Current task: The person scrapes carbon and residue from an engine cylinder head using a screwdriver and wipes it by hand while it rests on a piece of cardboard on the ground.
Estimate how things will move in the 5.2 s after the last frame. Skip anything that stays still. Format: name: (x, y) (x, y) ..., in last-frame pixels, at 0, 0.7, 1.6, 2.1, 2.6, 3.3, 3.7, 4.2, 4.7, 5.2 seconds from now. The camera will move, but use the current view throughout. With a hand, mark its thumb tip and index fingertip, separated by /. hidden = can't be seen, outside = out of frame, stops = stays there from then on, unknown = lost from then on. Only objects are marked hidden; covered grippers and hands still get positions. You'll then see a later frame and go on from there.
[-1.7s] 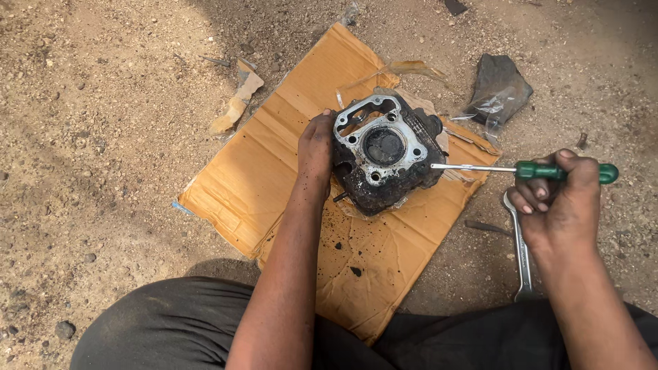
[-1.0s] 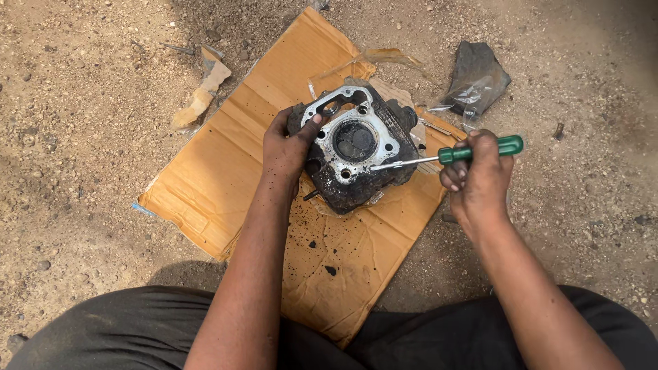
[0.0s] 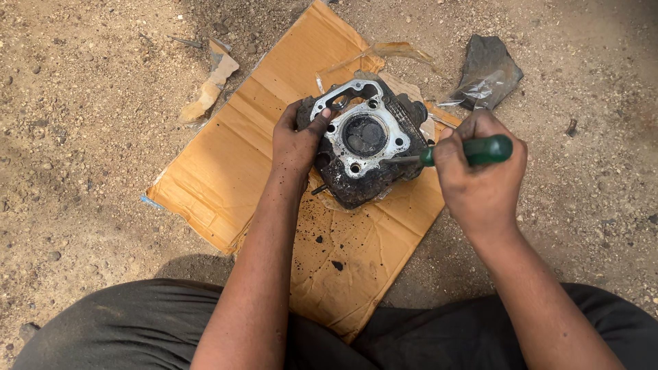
green-handled screwdriver: (447, 155) (475, 167) (471, 145) (550, 137) (472, 165) (494, 143) (483, 129) (399, 222) (510, 159) (465, 122)
right hand: (453, 132)/(463, 154) (492, 145)/(488, 162) (502, 118)/(488, 139) (584, 112)/(570, 140) (495, 139)/(497, 155) (517, 119)/(510, 141) (499, 97)/(490, 123) (382, 224)/(397, 229) (532, 138)/(514, 159) (467, 94)/(467, 111)

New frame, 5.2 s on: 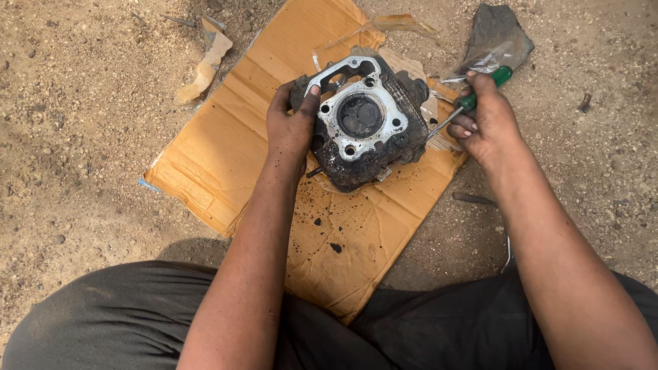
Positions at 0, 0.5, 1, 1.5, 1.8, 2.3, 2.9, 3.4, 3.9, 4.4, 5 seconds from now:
green-handled screwdriver: (468, 104) (361, 223) (547, 155) (501, 140) (493, 130) (567, 70) (475, 119) (562, 107) (510, 115) (528, 119) (536, 114)
right hand: (471, 74)/(470, 92) (342, 215)/(359, 231) (589, 127)/(569, 145) (534, 115)/(512, 134) (511, 102)/(499, 120) outside/(580, 67) (580, 89)/(497, 127) outside/(583, 118) (645, 91)/(528, 123) outside/(526, 140) (644, 103)/(533, 129)

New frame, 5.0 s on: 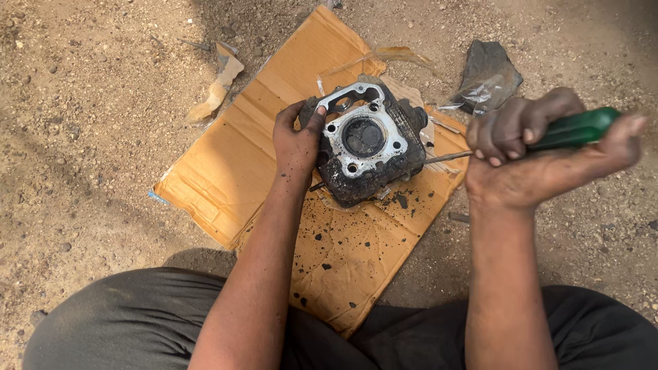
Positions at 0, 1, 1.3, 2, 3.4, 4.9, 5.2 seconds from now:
engine cylinder head: (364, 141) (364, 141) (363, 143) (367, 140) (339, 126) stops
green-handled screwdriver: (519, 140) (523, 146) (494, 146) (474, 149) (476, 131) (456, 157) (415, 155)
left hand: (322, 105)/(306, 101) (321, 109)/(306, 105) (322, 107)/(308, 104) (325, 108)/(308, 105) (291, 97)/(273, 92) (289, 97)/(276, 95) (291, 102)/(279, 101)
right hand: (609, 134)/(518, 153) (617, 145)/(510, 163) (566, 132)/(490, 155) (550, 133)/(475, 156) (566, 98)/(525, 104) (540, 147)/(504, 147) (482, 140)/(455, 143)

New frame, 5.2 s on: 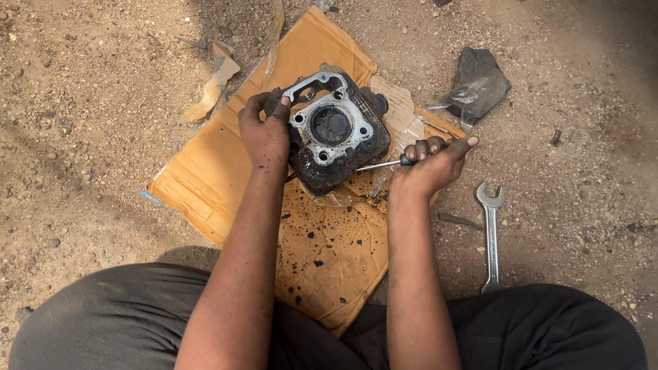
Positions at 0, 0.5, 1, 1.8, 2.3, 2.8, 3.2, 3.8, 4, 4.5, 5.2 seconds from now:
engine cylinder head: (331, 129) (336, 132) (365, 136) (153, 52) (205, 71) (218, 84) (211, 81) (164, 90) (169, 97) (165, 116) (220, 107)
green-handled screwdriver: (409, 159) (454, 186) (412, 225) (412, 225) (455, 202) (498, 200) (538, 199) stops
brown cardboard sheet: (305, 171) (305, 171) (305, 171) (305, 171) (305, 171) (436, 133) (437, 123) (553, 107) (535, 108) (378, 130) (319, 171)
crumpled strip of packing tape: (334, 199) (334, 199) (334, 199) outside (496, 0) stops
left hand: (287, 103)/(275, 101) (307, 107)/(294, 113) (351, 114)/(315, 103) (98, 60)/(54, 55) (164, 75)/(133, 81) (184, 84)/(151, 91) (182, 84)/(142, 85) (124, 91)/(41, 103) (137, 98)/(63, 112) (145, 105)/(54, 111) (175, 100)/(128, 78)
right hand: (474, 146)/(449, 148) (441, 147)/(452, 147) (358, 210)/(359, 205) outside (434, 205)/(440, 191) (542, 160)/(572, 172) (566, 141)/(576, 133) outside outside (521, 137)/(523, 132) (447, 138)/(454, 154)

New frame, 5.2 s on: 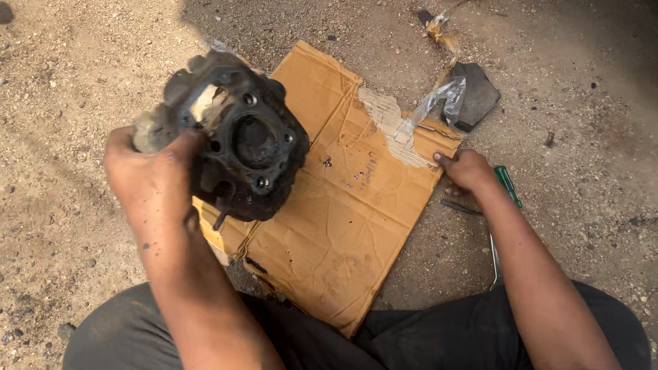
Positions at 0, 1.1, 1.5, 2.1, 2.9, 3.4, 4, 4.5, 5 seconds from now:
engine cylinder head: (231, 138) (311, 143) (335, 143) (340, 152) (341, 146) (309, 133) (335, 128) (346, 159) (345, 153)
green-handled screwdriver: (520, 203) (520, 203) (520, 203) (520, 203) (545, 142) (404, 165) (423, 156) (455, 151) (444, 117)
left hand: (195, 134)/(158, 119) (277, 130)/(266, 135) (326, 131)/(285, 114) (327, 149)/(293, 130) (332, 129)/(290, 116) (272, 103)/(269, 118) (285, 95)/(299, 116) (299, 112)/(287, 122) (315, 111)/(301, 128)
right hand: (439, 155)/(447, 169) (562, 156)/(575, 139) (542, 174)/(547, 171) (517, 182)/(528, 177) (531, 123)/(536, 116) (389, 116)/(379, 126) (399, 124)/(406, 146) (416, 125)/(424, 131) (518, 72)/(472, 106)

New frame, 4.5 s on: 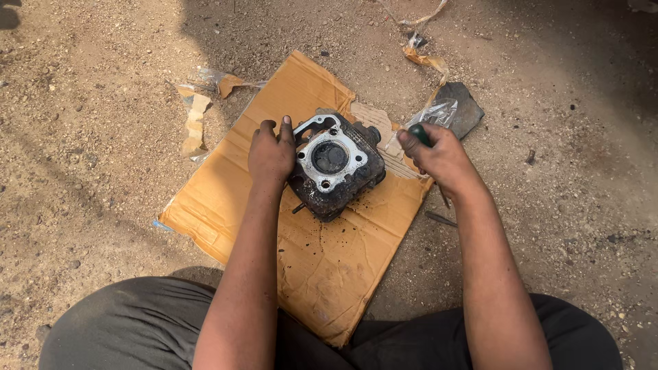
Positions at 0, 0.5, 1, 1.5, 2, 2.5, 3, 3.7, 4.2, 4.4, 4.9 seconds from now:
green-handled screwdriver: (431, 159) (420, 128) (409, 135) (473, 104) (421, 125) (442, 90) (396, 106) (444, 109) (431, 165) (465, 161) (432, 166)
left hand: (286, 118)/(275, 127) (302, 118)/(289, 134) (303, 116)/(290, 133) (299, 114)/(289, 130) (299, 116)/(290, 133) (297, 119)/(290, 136) (300, 114)/(293, 128) (302, 115)/(293, 128) stops
right hand: (396, 134)/(405, 140) (488, 88)/(448, 118) (493, 101)/(455, 126) (537, 92)/(491, 116) (506, 93)/(466, 113) (521, 51)/(476, 82) (458, 49)/(426, 79) (527, 76)/(480, 100) (504, 161)/(463, 160) (543, 169)/(504, 164) (507, 162)/(465, 163)

